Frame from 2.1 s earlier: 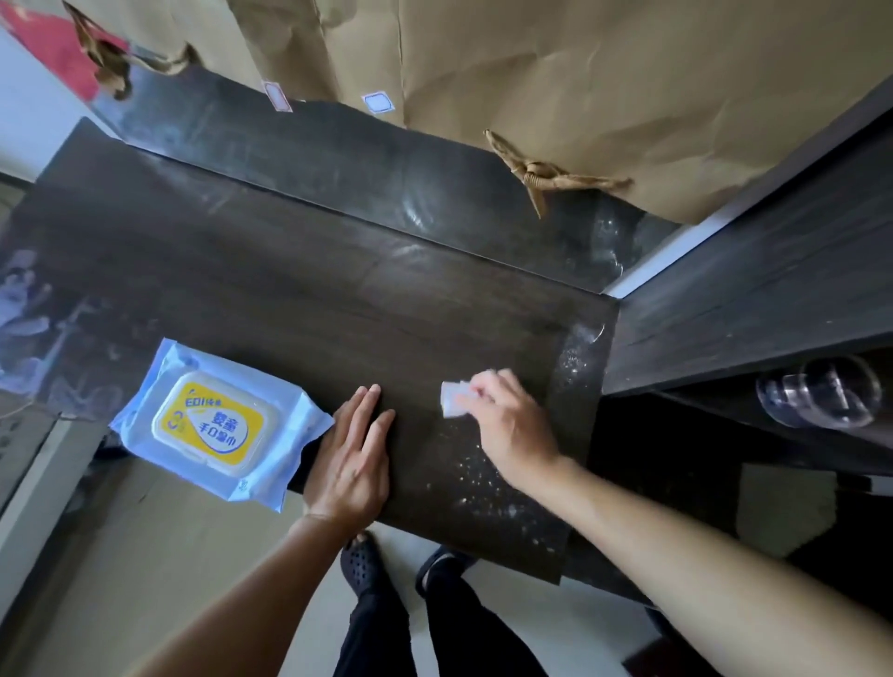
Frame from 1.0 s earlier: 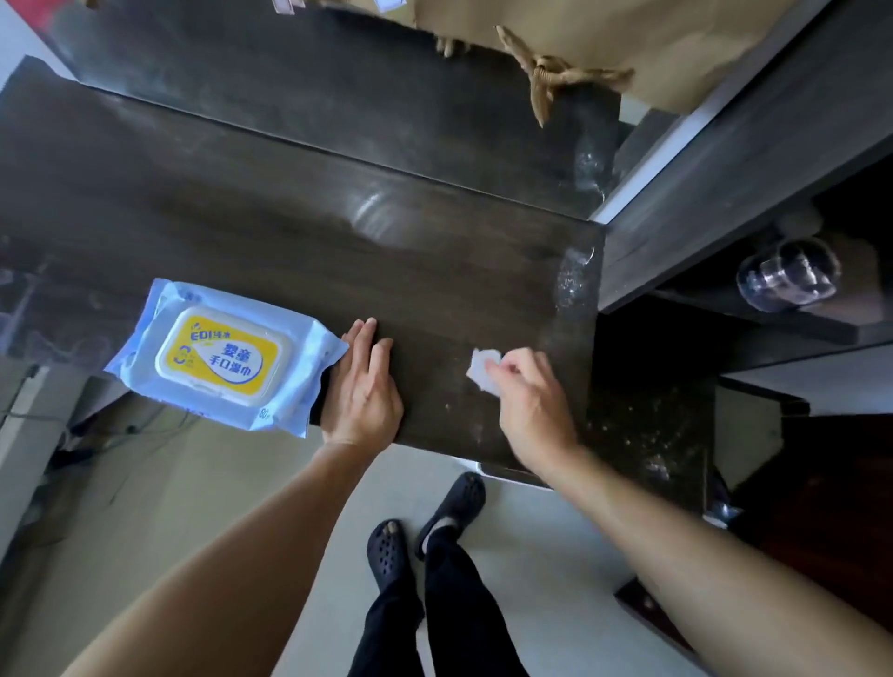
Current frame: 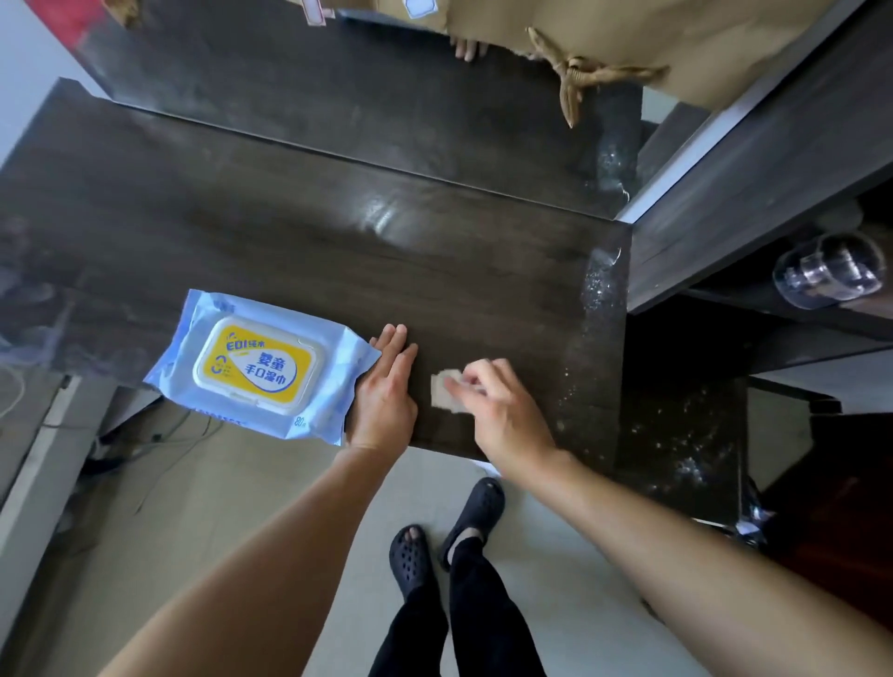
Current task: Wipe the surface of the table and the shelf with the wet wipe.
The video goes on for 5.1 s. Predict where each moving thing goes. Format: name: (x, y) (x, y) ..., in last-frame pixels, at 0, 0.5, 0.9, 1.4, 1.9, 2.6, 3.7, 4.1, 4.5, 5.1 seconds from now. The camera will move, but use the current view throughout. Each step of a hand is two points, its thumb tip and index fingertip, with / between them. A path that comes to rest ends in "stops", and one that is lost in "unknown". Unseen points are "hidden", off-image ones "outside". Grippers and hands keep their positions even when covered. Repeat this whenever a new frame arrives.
white wet wipe: (448, 391) (567, 254) (594, 268) (587, 249) (603, 343) (550, 398) (691, 583) (764, 484) (708, 333) (713, 382)
left hand: (383, 393)/(406, 353) (411, 374)/(415, 355) (409, 373)/(413, 352) (408, 375)/(412, 352) (409, 375)/(413, 353) (410, 377)/(414, 355) (448, 401)/(449, 371) (610, 410)/(585, 377) stops
right hand: (479, 392)/(453, 381) (577, 254)/(570, 257) (622, 325)/(631, 305) (609, 277)/(607, 279) (637, 377)/(608, 348) (584, 427)/(561, 402) (718, 608)/(701, 587) (762, 491)/(763, 490) (723, 329)/(719, 326) (723, 377)/(715, 383)

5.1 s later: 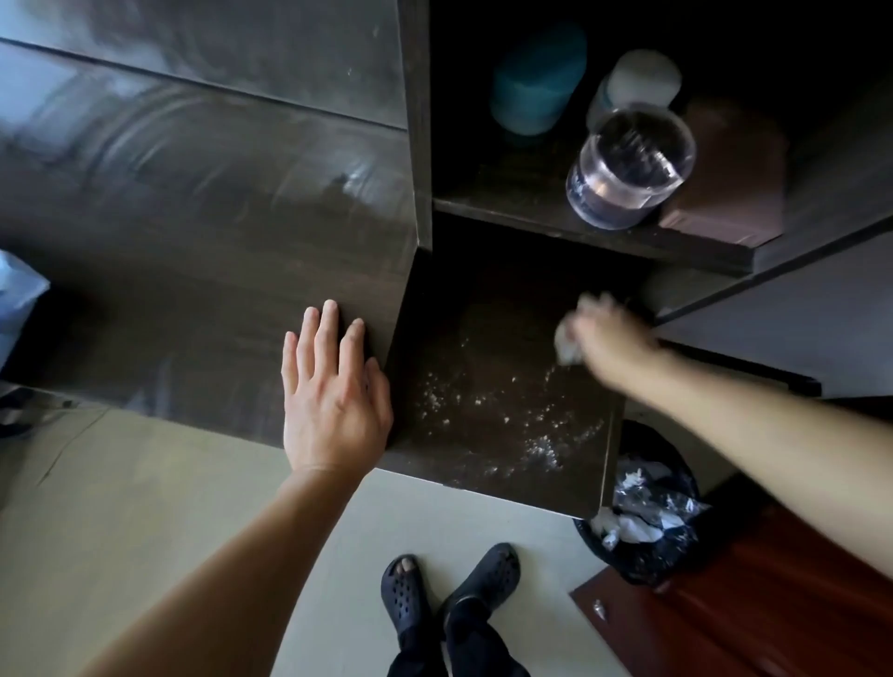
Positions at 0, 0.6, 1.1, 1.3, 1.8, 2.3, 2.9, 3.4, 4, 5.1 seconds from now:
white wet wipe: (567, 342) (596, 385) (566, 500) (604, 374) (556, 373) (502, 492) (476, 523) (406, 547) (453, 446) (493, 259)
right hand: (573, 335)/(573, 345) (619, 400)/(602, 390) (590, 524)/(561, 505) (617, 395)/(609, 366) (579, 394)/(560, 369) (518, 498)/(497, 481) (472, 528)/(479, 522) (416, 547)/(401, 542) (468, 455)/(448, 450) (486, 254)/(503, 261)

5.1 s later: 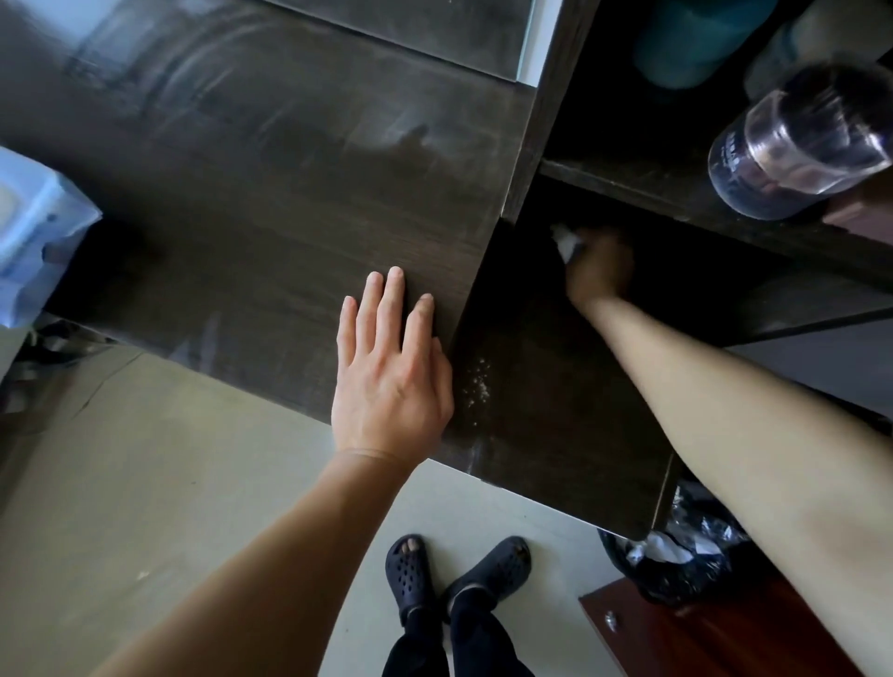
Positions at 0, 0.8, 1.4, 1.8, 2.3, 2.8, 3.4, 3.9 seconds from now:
white wet wipe: (567, 243) (529, 306) (500, 336) (441, 512) (402, 529) (601, 456) (360, 429) (567, 500)
left hand: (426, 334)/(415, 298) (428, 336)/(418, 301) (320, 327)/(321, 293) (320, 333)/(324, 294) (323, 338)/(322, 293) (328, 341)/(327, 297) (270, 336)/(298, 298) (265, 340)/(295, 302)
right hand: (561, 237)/(576, 247) (554, 312)/(539, 296) (520, 345)/(514, 328) (465, 514)/(441, 497) (423, 521)/(399, 506) (582, 477)/(596, 458) (347, 429)/(358, 419) (568, 511)/(570, 494)

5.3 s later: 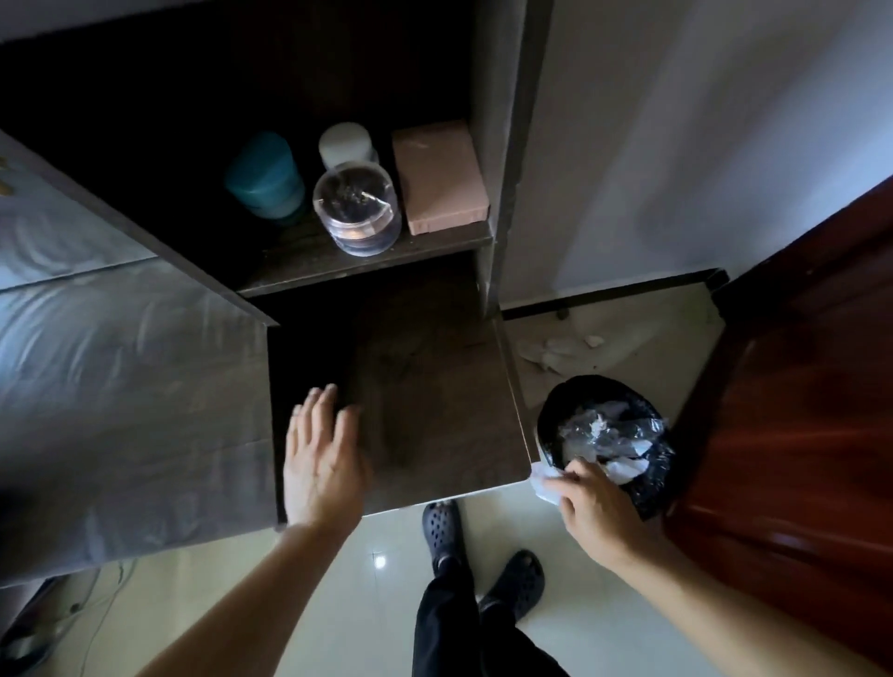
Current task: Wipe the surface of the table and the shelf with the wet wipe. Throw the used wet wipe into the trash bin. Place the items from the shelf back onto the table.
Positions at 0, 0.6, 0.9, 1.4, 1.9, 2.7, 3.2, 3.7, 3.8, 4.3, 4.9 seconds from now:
white wet wipe: (546, 482) (645, 476) (629, 465) (629, 465) hidden hidden hidden hidden hidden hidden hidden
pink rectangular box: (440, 176) (440, 176) (440, 176) (440, 176) (440, 176) (440, 176) (436, 179) (437, 199) (442, 202) (435, 297) (197, 444)
clear round powder jar: (357, 208) (357, 208) (357, 208) (357, 208) (357, 208) (368, 207) (332, 234) (340, 230) (338, 235) (270, 369) (2, 534)
left hand: (348, 445)/(349, 415) (562, 428)/(562, 429) (555, 436)/(548, 438) (563, 428)/(569, 419) (390, 467)/(402, 444) (372, 244)/(373, 162) (322, 266)/(331, 196) (340, 264)/(334, 190) (341, 270)/(323, 185) (267, 413)/(240, 331) outside
right hand: (571, 507)/(546, 492) (655, 477)/(652, 485) (648, 483)/(651, 481) (635, 474)/(640, 463) (542, 433)/(539, 392) (448, 248)/(447, 191) (419, 257)/(430, 169) (437, 217)/(475, 244) (446, 196)/(463, 252) (454, 289)/(473, 313) (184, 419)/(212, 423)

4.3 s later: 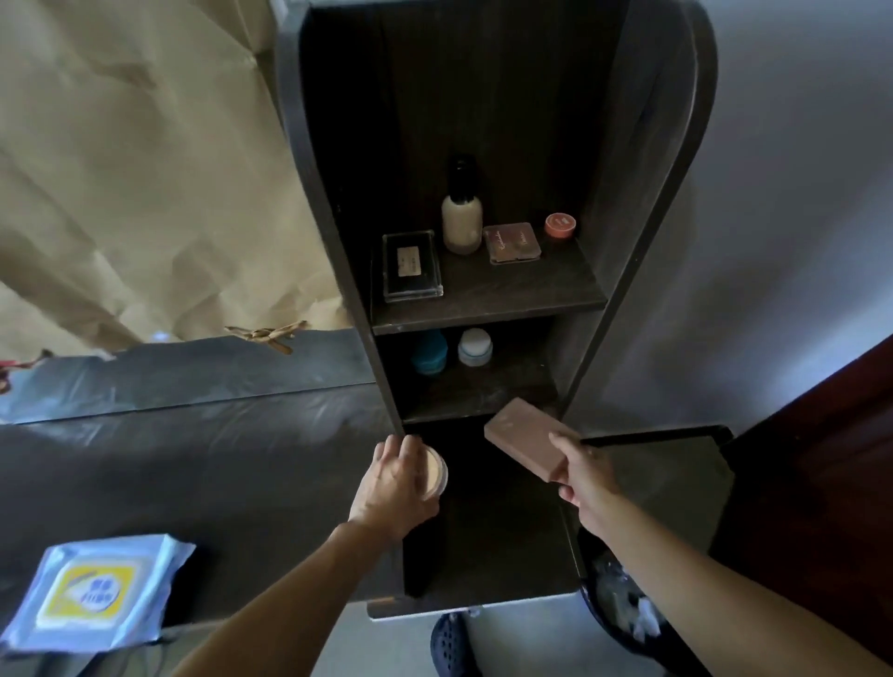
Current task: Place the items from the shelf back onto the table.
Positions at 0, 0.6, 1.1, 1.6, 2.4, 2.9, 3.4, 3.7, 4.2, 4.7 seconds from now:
pink rectangular box: (530, 437) (380, 518) (347, 413) (347, 402) stops
clear round powder jar: (426, 473) (257, 569) (190, 473) (252, 425) (289, 403) stops
small white-lidded jar: (474, 346) (474, 346) (474, 346) (474, 346) (474, 346) (474, 346) (470, 351) (484, 364) (529, 432) (508, 442)
teal jar: (428, 353) (428, 353) (428, 353) (428, 353) (428, 353) (428, 353) (428, 353) (428, 353) (442, 355) (428, 445)
left hand: (434, 501)/(420, 448) (270, 594)/(243, 558) (185, 486)/(179, 452) (243, 437)/(247, 401) (279, 414)/(282, 385) (363, 455)/(367, 445) (408, 468)/(405, 458) (429, 422)/(431, 402) (451, 372)/(441, 345) (440, 466)/(426, 420)
right hand: (549, 435)/(557, 449) (392, 499)/(398, 504) (351, 400)/(359, 400) (317, 433)/(323, 401) (339, 431)/(345, 408) (460, 455)/(463, 437) (468, 375)/(473, 332) (476, 378)/(483, 353) (516, 449)/(528, 411) (493, 459)/(504, 423)

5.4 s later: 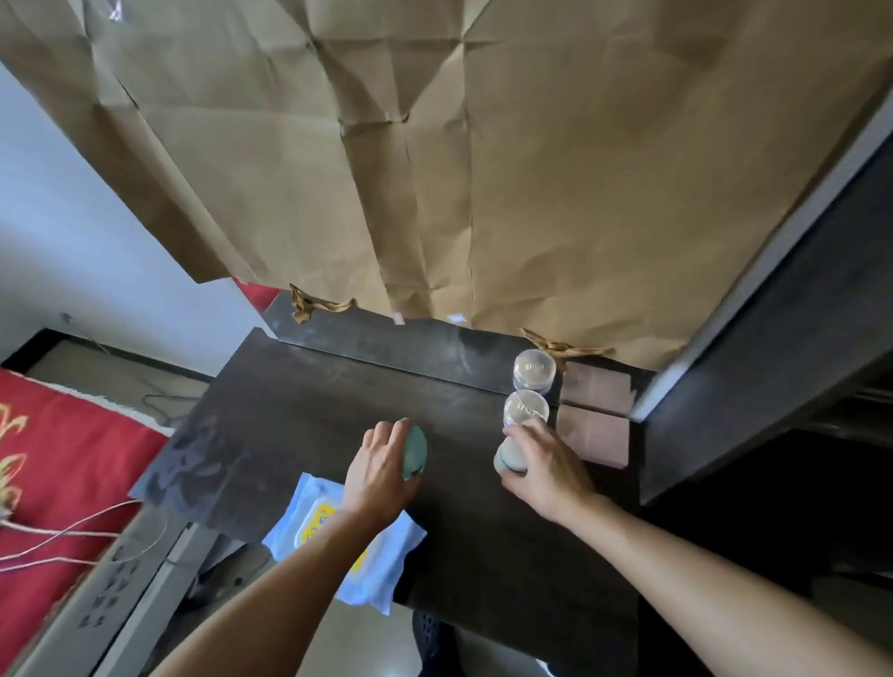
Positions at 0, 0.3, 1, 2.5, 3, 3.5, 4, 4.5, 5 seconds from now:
small white-lidded jar: (512, 456) (463, 404) (456, 394) stops
teal jar: (410, 451) (410, 400) (416, 381) stops
black palette case with clear lid: hidden hidden hidden (863, 338) (869, 402) (682, 596) (311, 543) (247, 444) (309, 381)
small square pink compact: hidden hidden hidden outside outside (842, 537) (476, 506) (361, 432) (354, 381)
left hand: (419, 473)/(410, 425) (408, 416)/(408, 383) (409, 409)/(412, 375) outside (853, 504)/outside outside/(736, 617) (281, 601)/(306, 555) (225, 471)/(244, 437) (295, 396)/(310, 381)
right hand: (501, 473)/(504, 433) (457, 414)/(461, 381) (453, 410)/(457, 385) outside outside (863, 598)/(877, 557) (464, 540)/(469, 510) (346, 443)/(356, 435) (351, 386)/(351, 375)

